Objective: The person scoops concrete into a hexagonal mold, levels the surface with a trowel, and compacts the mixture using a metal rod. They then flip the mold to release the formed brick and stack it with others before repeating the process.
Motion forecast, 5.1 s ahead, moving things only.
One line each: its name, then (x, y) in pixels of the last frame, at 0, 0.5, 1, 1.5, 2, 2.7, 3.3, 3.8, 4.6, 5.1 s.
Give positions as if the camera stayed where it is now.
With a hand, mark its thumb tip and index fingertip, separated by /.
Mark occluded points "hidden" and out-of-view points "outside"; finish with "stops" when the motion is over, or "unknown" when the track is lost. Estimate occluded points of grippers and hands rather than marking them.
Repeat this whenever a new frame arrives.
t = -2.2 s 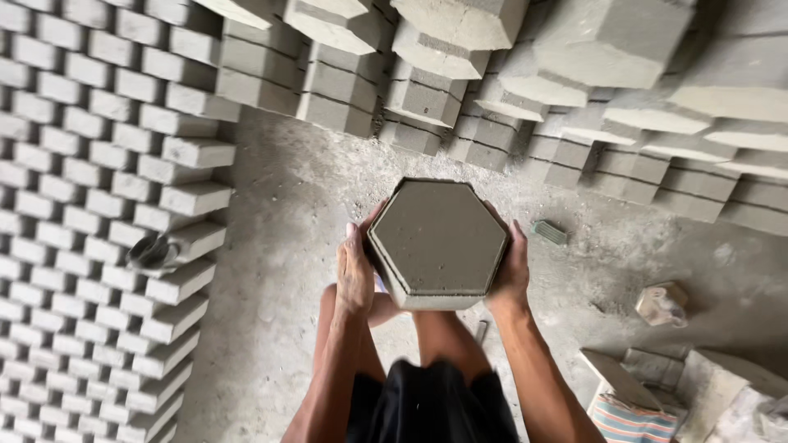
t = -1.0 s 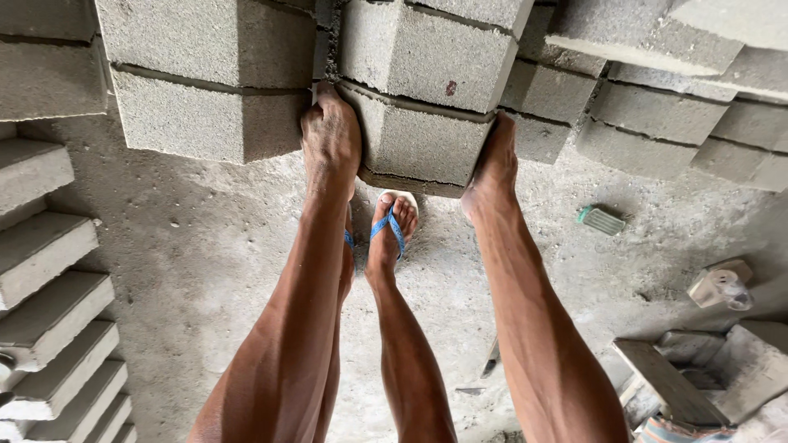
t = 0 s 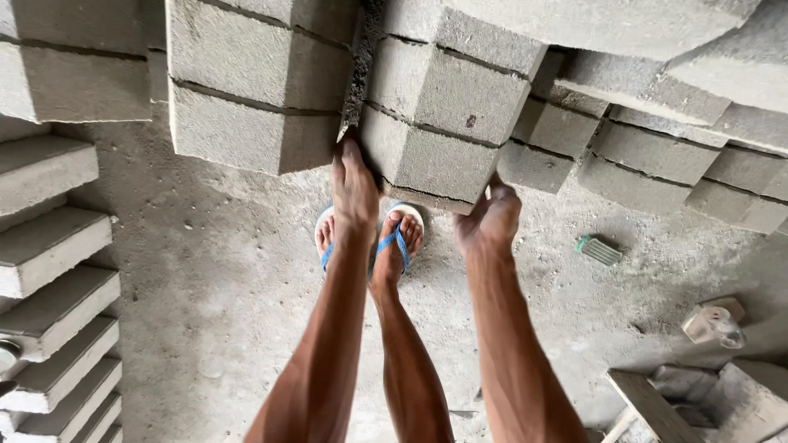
black hexagonal base plate: (426, 199) (415, 206) outside hidden outside outside outside outside outside outside
left hand: (349, 157)/(351, 142) (368, 217)/(349, 193) unknown
right hand: (485, 182)/(482, 163) (484, 214)/(473, 204) outside unknown

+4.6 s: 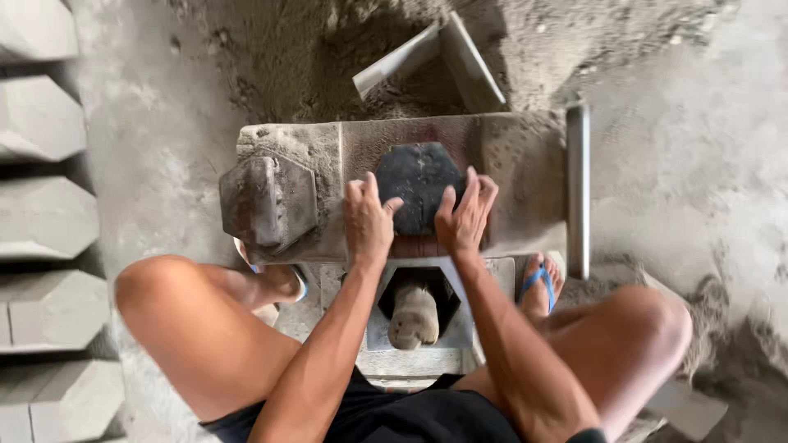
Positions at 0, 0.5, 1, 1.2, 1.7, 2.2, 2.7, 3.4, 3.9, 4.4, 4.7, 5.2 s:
steel hexagonal mold with handles: (416, 305) (416, 305) (416, 305) (420, 305) (429, 322) (418, 182) (416, 195) stops
metal scraper plate: (396, 62) (396, 62) (396, 62) (396, 62) (396, 62) (396, 62) (396, 62) outside (368, 37) (364, 15) outside (386, 56)
metal scraper plate: (474, 64) (474, 64) (474, 64) (474, 64) (474, 64) (474, 64) (474, 64) outside (439, 7) (462, 37) outside (480, 61)
left hand: (397, 203)/(369, 179) (399, 284)/(401, 280) (352, 286)/(347, 292) (346, 285)/(343, 291) (318, 305)/(318, 304) (310, 175)/(301, 162) (334, 91)/(317, 75) outside (361, 52)/(365, 54) (359, 43)/(358, 34) (346, 30)/(343, 11) (362, 94)/(357, 106)
right hand: (451, 188)/(465, 168) (467, 282)/(468, 282) (487, 295)/(492, 282) (485, 296)/(486, 290) (537, 291)/(525, 302) (517, 153)/(512, 165) (507, 93)/(520, 95) outside (439, 22)/(441, 40) (462, 63)/(456, 70) (482, 45)/(477, 49) (489, 99)/(480, 100)

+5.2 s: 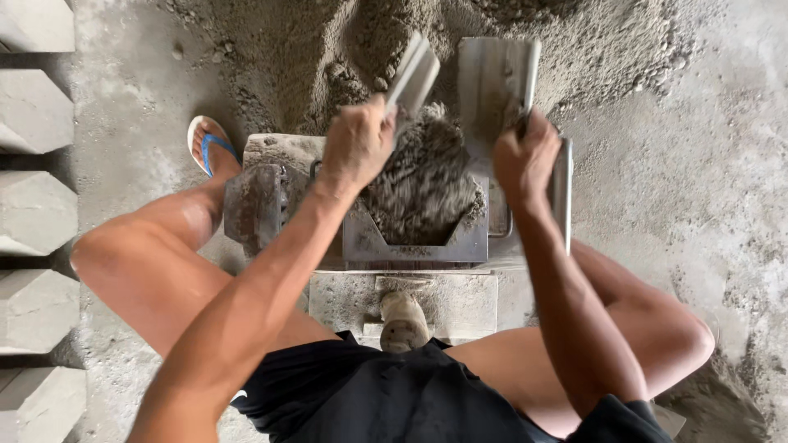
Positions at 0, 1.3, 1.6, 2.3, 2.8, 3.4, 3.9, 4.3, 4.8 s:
metal scraper plate: (410, 84) (433, 159) (380, 33) (350, 55) (383, 109) (385, 140) (379, 102) (365, 120) (399, 158)
metal scraper plate: (497, 98) (426, 215) (445, 97) (406, 117) (409, 169) (476, 190) (444, 163) (415, 147) (452, 180)
left hand: (388, 118)/(382, 127) (392, 158)/(411, 151) (362, 58)/(363, 52) (341, 61)/(336, 51) (361, 156)/(361, 134) (374, 184)/(374, 165) (361, 135)/(372, 114) (355, 166)/(353, 143) (400, 209)/(391, 187)
right hand: (503, 133)/(494, 133) (460, 206)/(456, 198) (471, 88)/(475, 97) (409, 100)/(413, 109) (445, 167)/(423, 162) (493, 224)/(485, 212) (467, 179)/(480, 182) (463, 139)/(450, 143) (461, 222)/(462, 202)

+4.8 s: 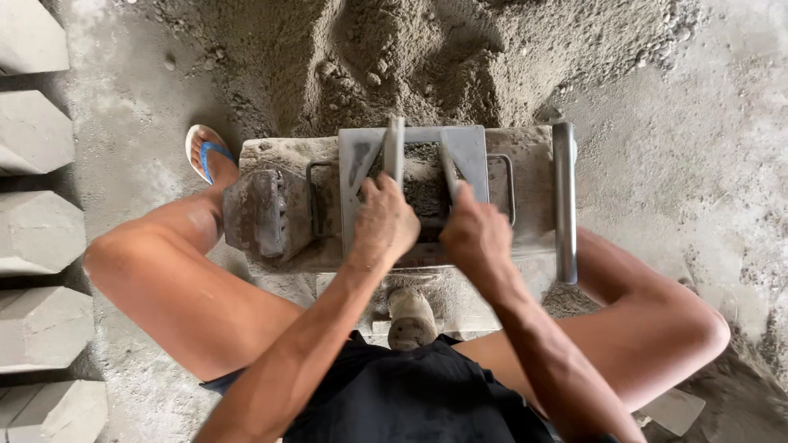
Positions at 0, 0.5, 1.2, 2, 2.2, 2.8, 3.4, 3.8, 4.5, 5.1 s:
metal scraper plate: (393, 158) (438, 171) (388, 46) (392, 86) stops
metal scraper plate: (449, 176) (425, 218) (469, 41) (453, 85) stops
wooden hexagonal tamper with handle: hidden hidden (238, 335) (238, 335) (238, 335) (238, 335) (220, 319) (92, 237) (434, 183) (432, 183)
metal rod: (564, 203) (564, 203) (564, 203) (564, 203) (564, 203) (564, 203) (564, 203) (564, 203) (570, 188) (626, 178)
left hand: (397, 209)/(387, 187) (401, 175)/(433, 166) (371, 78)/(375, 71) (323, 166)/(315, 172) (317, 164)/(316, 172) (142, 249)/(134, 227) (209, 309)/(194, 301) (116, 207)/(80, 175) (487, 193)/(462, 154) (475, 206)/(463, 165)
right hand: (461, 220)/(460, 198) (471, 213)/(461, 216) (483, 62)/(484, 62) (511, 193)/(508, 196) (509, 194)/(505, 199) (134, 214)/(160, 226) (125, 310)/(137, 313) (258, 187)/(254, 188) (559, 185)/(579, 169) (626, 125)/(607, 137)

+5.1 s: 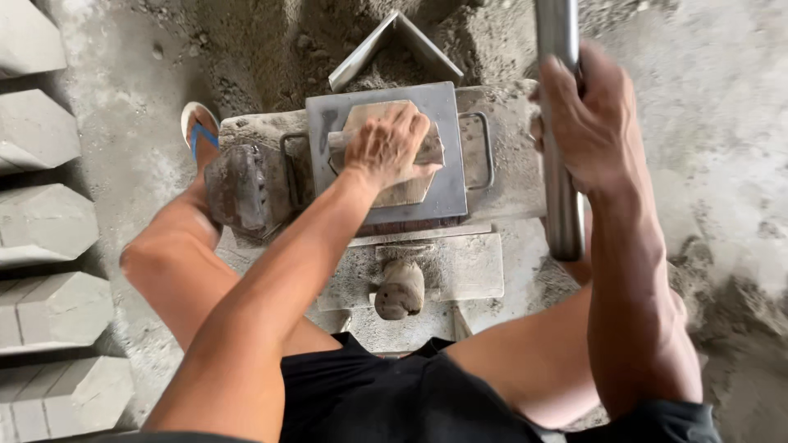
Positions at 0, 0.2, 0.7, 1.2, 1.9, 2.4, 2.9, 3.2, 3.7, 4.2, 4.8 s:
wooden hexagonal tamper with handle: (388, 153) (393, 157) (392, 156) (389, 158) (393, 167) (386, 164) (392, 161) (393, 166) (386, 145) (147, 278) (269, 317)
metal rod: (560, 123) (491, 126) (476, 97) (455, 132) (412, 223) (412, 193) (479, 188) (468, 172) stops
left hand: (433, 172)/(415, 130) (387, 186)/(359, 135) (356, 178)/(341, 144) (354, 182)/(340, 148) (353, 182)/(339, 143) (355, 183)/(339, 150) (397, 188)/(387, 138) (402, 182)/(389, 138) (383, 175)/(363, 140) (98, 303)/(43, 298) (160, 304)/(144, 302)
right hand: (552, 64)/(541, 81) (443, 142)/(463, 125) (378, 150)/(382, 171) (375, 166)/(378, 186) (384, 179)/(379, 215) (390, 187)/(395, 206) (495, 195)/(477, 190) (481, 193)/(491, 180) (402, 148)/(403, 155) (33, 312)/(44, 288) (51, 332)/(38, 312)

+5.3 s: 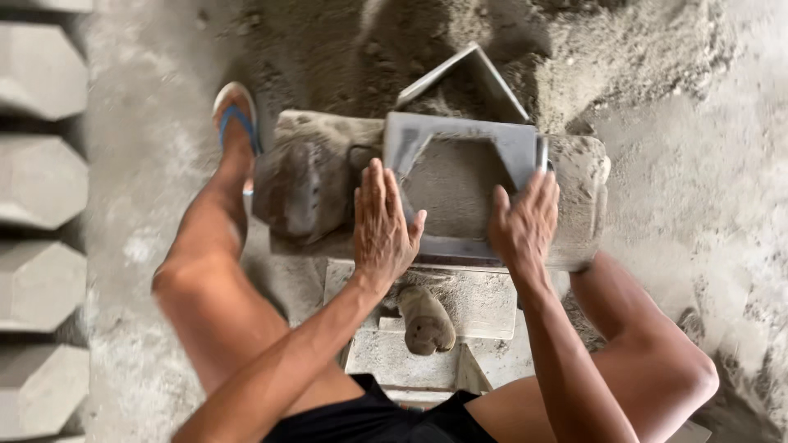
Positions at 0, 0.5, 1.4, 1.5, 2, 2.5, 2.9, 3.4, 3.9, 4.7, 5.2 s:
flat rectangular steel trowel: hidden hidden (555, 433) (544, 408) outside outside (643, 260) (509, 115) (526, 164) (539, 94) (541, 185)
left hand: (418, 208)/(387, 168) (556, 195)/(569, 156) outside outside outside outside (481, 179)/(478, 153) (404, 177)/(409, 141) (358, 181)/(367, 142) (428, 160)/(424, 129) (382, 167)/(386, 131)
right hand: (493, 188)/(536, 169) (681, 271)/(670, 246) (528, 420)/(520, 415) (517, 395)/(512, 384) (585, 420)/(581, 429) outside (560, 256)/(579, 245) (548, 118)/(527, 97) (548, 187)/(538, 171) (546, 126)/(559, 110) (497, 192)/(514, 191)

